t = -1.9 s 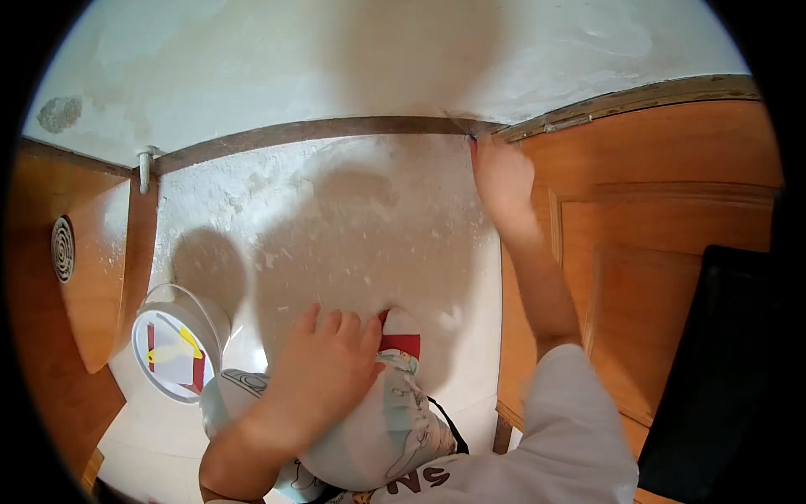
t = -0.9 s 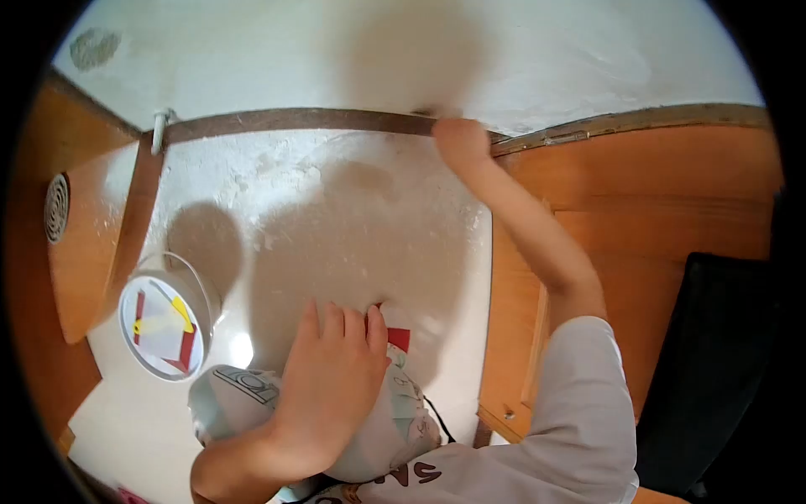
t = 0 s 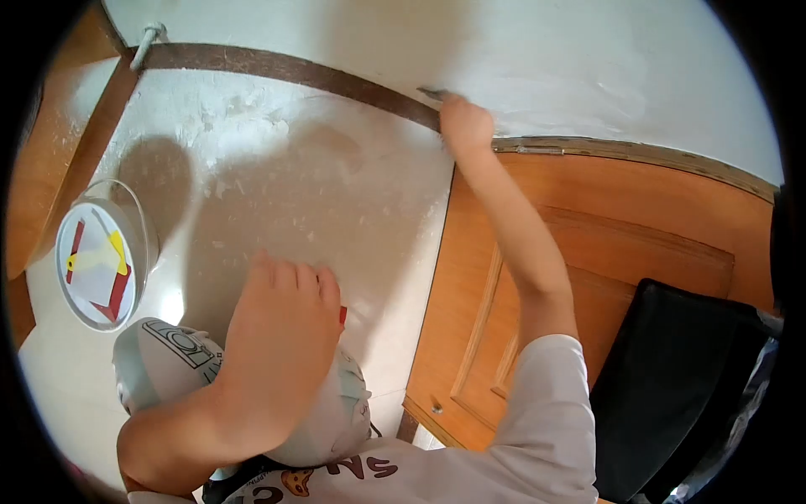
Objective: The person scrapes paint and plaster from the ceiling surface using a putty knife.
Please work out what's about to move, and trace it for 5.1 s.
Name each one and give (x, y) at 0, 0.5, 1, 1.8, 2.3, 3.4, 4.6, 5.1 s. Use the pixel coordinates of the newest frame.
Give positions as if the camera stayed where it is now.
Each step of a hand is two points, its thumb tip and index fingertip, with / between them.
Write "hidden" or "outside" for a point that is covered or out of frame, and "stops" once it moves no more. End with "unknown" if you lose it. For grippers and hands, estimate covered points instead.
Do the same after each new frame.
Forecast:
blue-handled putty knife: (446, 98) (445, 100) (373, 112) (450, 102) (355, 111) (421, 89) (436, 105) (448, 103)
left hand: (320, 320)/(311, 285) (341, 348)/(327, 295) (329, 332)/(312, 274) (331, 305)/(316, 249) (328, 312)/(307, 256) (344, 319)/(326, 260) (335, 309)/(314, 253) (347, 312)/(326, 254)
right hand: (452, 112)/(453, 112) (454, 110)/(454, 113) (374, 118)/(388, 117) (455, 108)/(466, 112) (363, 119)/(374, 118) (434, 106)/(435, 99) (438, 110)/(453, 118) (450, 109)/(462, 117)

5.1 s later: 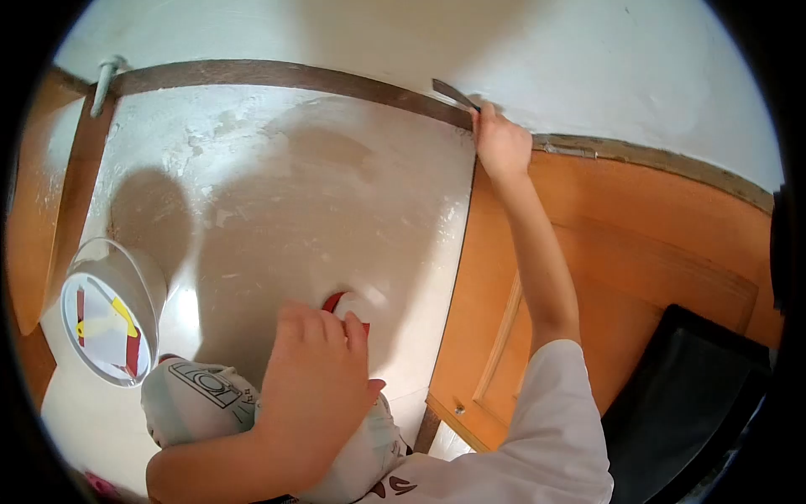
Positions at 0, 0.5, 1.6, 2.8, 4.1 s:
blue-handled putty knife: (471, 105) (448, 113) (549, 140) (537, 117) (528, 191)
left hand: (370, 383)/(342, 322) (375, 377)/(347, 316) (377, 378)/(351, 320) (369, 377)/(343, 317) (361, 364)/(340, 305)
right hand: (473, 112)/(488, 121) (458, 131)/(466, 130) (545, 133)/(539, 137) (576, 124)/(576, 129) (542, 181)/(554, 183)

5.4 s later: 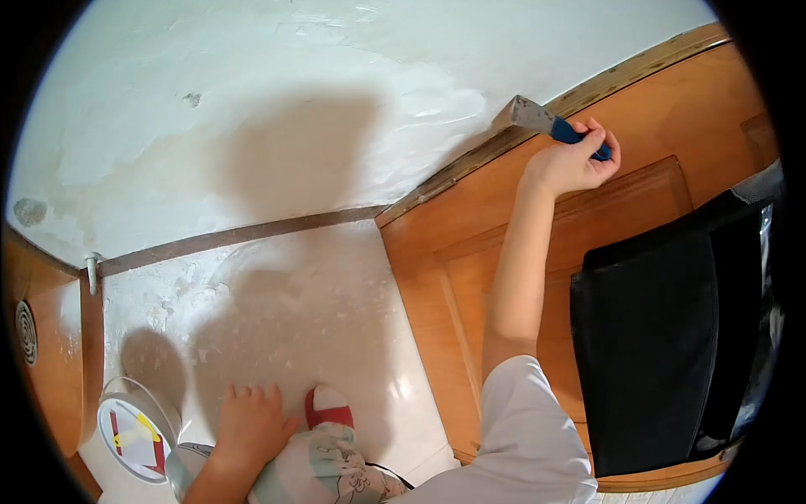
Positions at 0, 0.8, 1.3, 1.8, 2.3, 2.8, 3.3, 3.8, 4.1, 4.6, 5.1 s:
blue-handled putty knife: (558, 129) (550, 64) (494, 51) (489, 58) (465, 35) (462, 1) outside (407, 34) (367, 221) (337, 304) (418, 118)
right hand: (603, 130)/(608, 134) (639, 60)/(600, 56) (566, 16)/(544, 37) (575, 25)/(543, 48) outside/(525, 26) outside outside outside/(438, 10) (396, 187)/(391, 205) (346, 283)/(345, 294) (454, 93)/(446, 114)

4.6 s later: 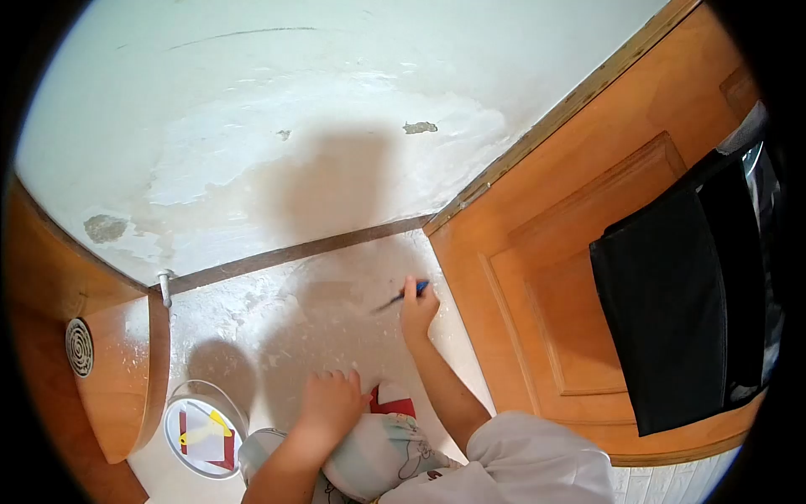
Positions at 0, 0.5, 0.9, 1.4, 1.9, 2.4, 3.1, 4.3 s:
blue-handled putty knife: (402, 296) (455, 139) (462, 123) (454, 122) (453, 152) (456, 161) (438, 126) (400, 180)
right hand: (408, 277)/(407, 287) (477, 118)/(474, 133) (482, 99)/(480, 118) (455, 101)/(466, 119) (464, 148)/(470, 152) (470, 154)/(471, 161) (445, 101)/(452, 122) (411, 154)/(416, 171)

